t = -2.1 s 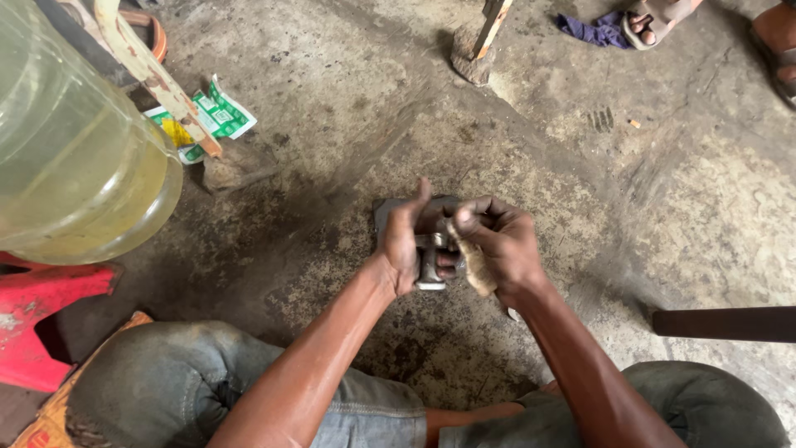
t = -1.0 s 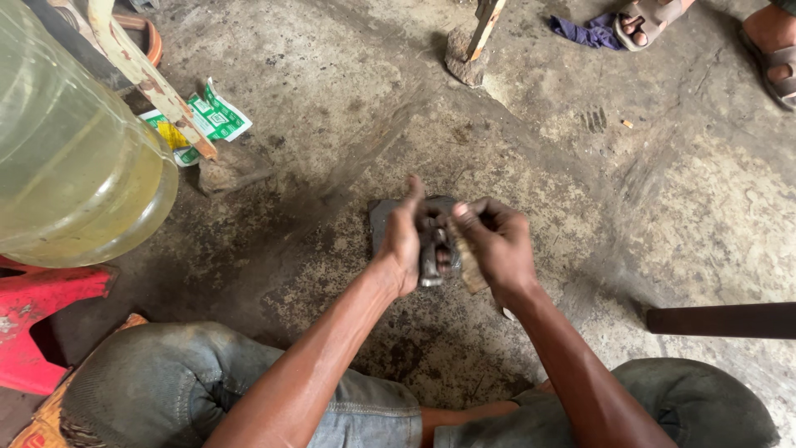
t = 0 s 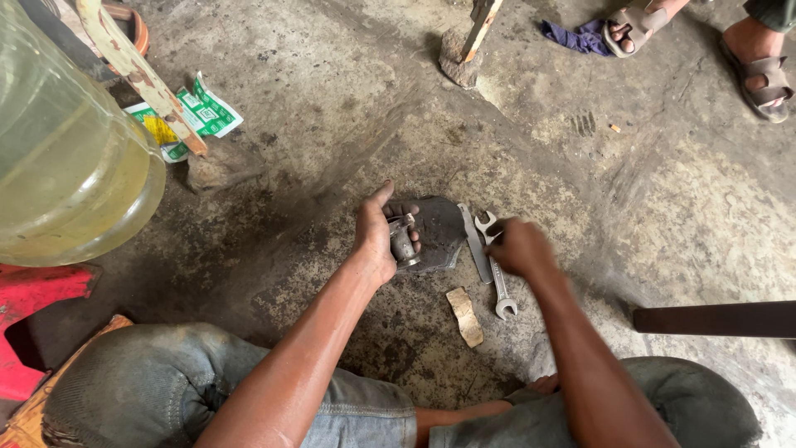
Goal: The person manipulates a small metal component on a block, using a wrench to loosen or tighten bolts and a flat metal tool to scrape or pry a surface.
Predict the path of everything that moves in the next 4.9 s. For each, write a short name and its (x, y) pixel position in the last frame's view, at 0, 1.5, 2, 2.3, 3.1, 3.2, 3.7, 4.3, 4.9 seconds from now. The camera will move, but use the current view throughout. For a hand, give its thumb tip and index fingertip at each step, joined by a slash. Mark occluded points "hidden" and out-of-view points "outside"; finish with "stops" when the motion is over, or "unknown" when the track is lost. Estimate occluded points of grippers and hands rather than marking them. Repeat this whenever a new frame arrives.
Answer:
small metal component: (403, 241) (401, 243) (404, 243) (401, 247) (404, 262) (400, 262) (403, 255) stops
flat metal blade: (476, 244) (433, 242) (427, 234) (424, 234) (423, 252) (421, 253) (426, 243) (422, 257) (429, 247)
left hand: (389, 185)/(411, 210) (390, 179)/(391, 225) (385, 179)/(396, 230) (383, 183)/(400, 227) (416, 197)/(417, 234) (417, 200)/(417, 234) (402, 193)/(413, 228) (420, 204)/(419, 231) (404, 193)/(417, 235)
right hand: (486, 248)/(486, 235) (440, 246)/(432, 231) (440, 246)/(429, 233) (444, 248)/(433, 240) (434, 258)/(433, 246) (431, 260)/(431, 245) (443, 251)/(435, 249) (430, 258)/(433, 249) (443, 251)/(437, 254)

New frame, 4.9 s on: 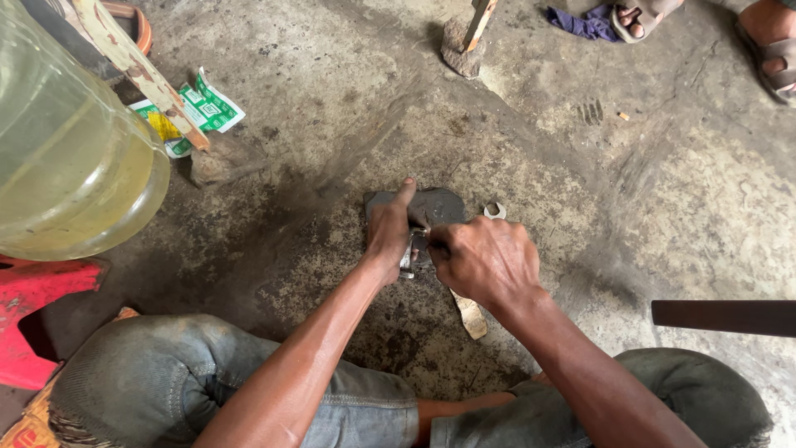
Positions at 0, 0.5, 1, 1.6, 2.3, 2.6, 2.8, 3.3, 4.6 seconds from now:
small metal component: (409, 251) (407, 256) (407, 248) (408, 254) (402, 243) (405, 239) (404, 240) (403, 236) (402, 233)
flat metal blade: (430, 238) (423, 246) (430, 236) (427, 246) (451, 227) (424, 231) (418, 230) stops
left hand: (405, 184)/(419, 226) (418, 193)/(420, 225) (409, 186)/(416, 217) (423, 196)/(426, 228) (402, 184)/(407, 208) (386, 189)/(394, 208) (383, 191)/(391, 207) (394, 190)/(398, 207) (388, 185)/(392, 199)
right hand: (444, 240)/(439, 244) (435, 248)/(434, 238) (435, 242)/(434, 239) (439, 245)/(440, 237) (453, 234)/(454, 226) (428, 241)/(444, 242) (422, 234)/(437, 238) (421, 237)/(423, 251) (419, 237)/(423, 249)

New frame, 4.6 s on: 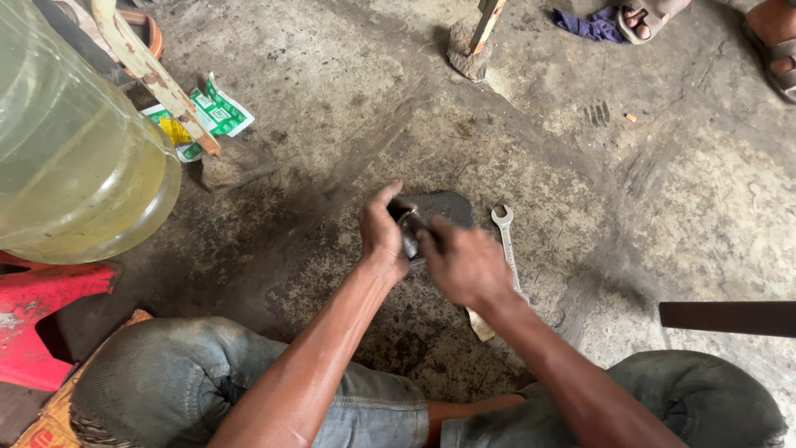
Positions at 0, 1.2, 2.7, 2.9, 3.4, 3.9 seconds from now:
left hand: (396, 187)/(400, 201) (398, 181)/(405, 200) (395, 177)/(407, 202) (393, 170)/(412, 202) (393, 174)/(424, 208) (424, 184)/(424, 224)
right hand: (427, 238)/(431, 250) (423, 238)/(424, 252) (431, 232)/(440, 249) (430, 238)/(440, 252) (441, 234)/(454, 247) (439, 252)/(444, 254)

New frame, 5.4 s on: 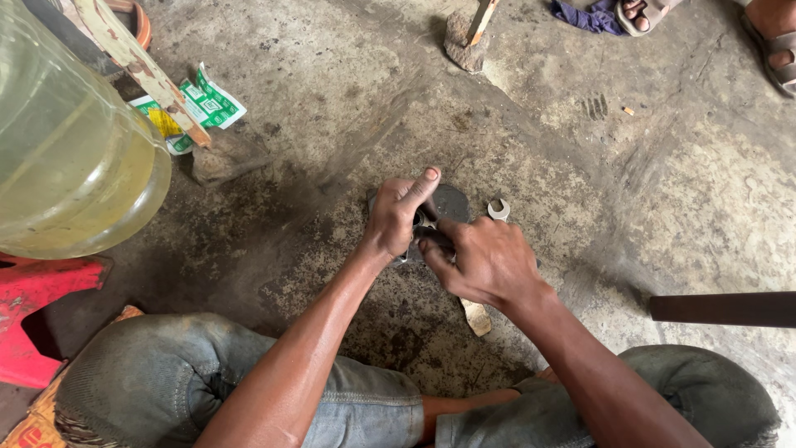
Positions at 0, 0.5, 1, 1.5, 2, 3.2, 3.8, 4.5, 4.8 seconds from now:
small metal component: (417, 234) (426, 232) (415, 227) (416, 227) (418, 227) (401, 225) (409, 230) stops
flat metal blade: (435, 238) (437, 244) (434, 244) (433, 237) (430, 244) (473, 209) (421, 220) (424, 219) (425, 226)
left hand: (422, 178)/(420, 220) (424, 183)/(420, 220) (404, 177)/(414, 212) (404, 177)/(413, 211) (420, 184)/(412, 215) (365, 154)/(402, 192) (379, 163)/(403, 200) (378, 156)/(403, 200) (415, 169)/(408, 211)
right hand: (433, 247)/(443, 242) (423, 256)/(448, 259) (421, 252)/(446, 258) (420, 249)/(442, 246) (428, 255)/(446, 260) (458, 216)/(464, 216) (428, 232)/(444, 246) (429, 226)/(444, 245) (435, 243)/(449, 256)

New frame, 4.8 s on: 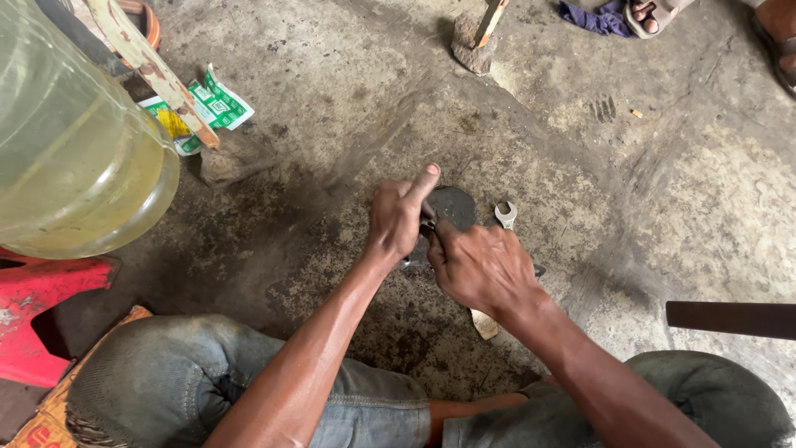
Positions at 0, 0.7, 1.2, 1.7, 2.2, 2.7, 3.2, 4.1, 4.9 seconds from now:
small metal component: (422, 231) (416, 238) (430, 227) (419, 240) (429, 228) (417, 236) (421, 238) (420, 248) (416, 245)
flat metal blade: (433, 229) (430, 233) (435, 234) (431, 234) (436, 231) (440, 227) (434, 231) (436, 242) (442, 242)
left hand: (424, 171)/(416, 214) (411, 171)/(420, 211) (429, 177)/(421, 215) (396, 166)/(414, 208) (416, 172)/(411, 214) (387, 164)/(413, 205) (410, 170)/(423, 208) (414, 177)/(426, 209) (418, 177)/(425, 211)
right hand: (443, 247)/(456, 260) (435, 245)/(451, 249) (437, 244)/(451, 259) (436, 242)/(449, 255) (441, 241)/(449, 264) (442, 238)/(451, 256) (433, 241)/(443, 262) (437, 250)/(449, 273) (439, 240)/(448, 274)

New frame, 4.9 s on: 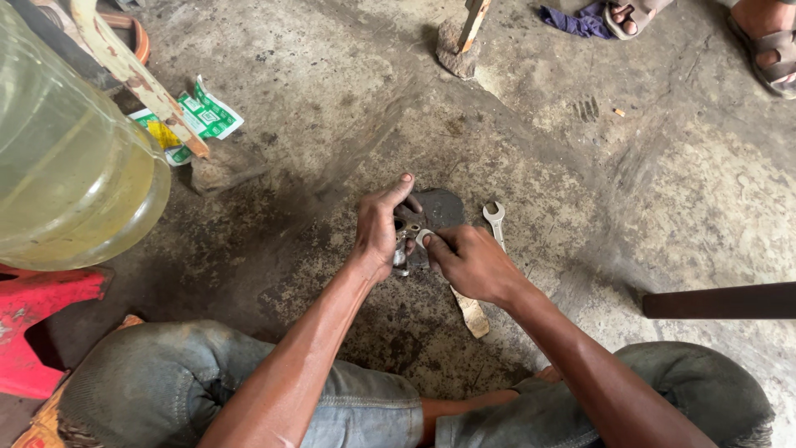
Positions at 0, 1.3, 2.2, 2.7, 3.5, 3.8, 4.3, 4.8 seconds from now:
small metal component: (404, 245) (406, 253) (392, 236) (402, 243) (404, 246) (396, 240) (414, 259) (396, 237)
flat metal blade: (430, 241) (427, 242) (441, 233) (432, 237) (436, 231) (431, 239) (422, 233) (469, 220)
left hand: (404, 178)/(412, 211) (410, 183)/(418, 214) (376, 169)/(384, 195) (387, 174)/(389, 191) (400, 183)/(403, 202) (375, 182)/(382, 206) (380, 181)/(382, 212) (372, 179)/(381, 203)
right hand: (427, 239)/(437, 273) (430, 244)/(437, 270) (441, 228)/(448, 263) (436, 231)/(436, 264) (436, 226)/(435, 266) (431, 232)/(438, 270) (431, 229)/(427, 264) (470, 220)/(461, 247)

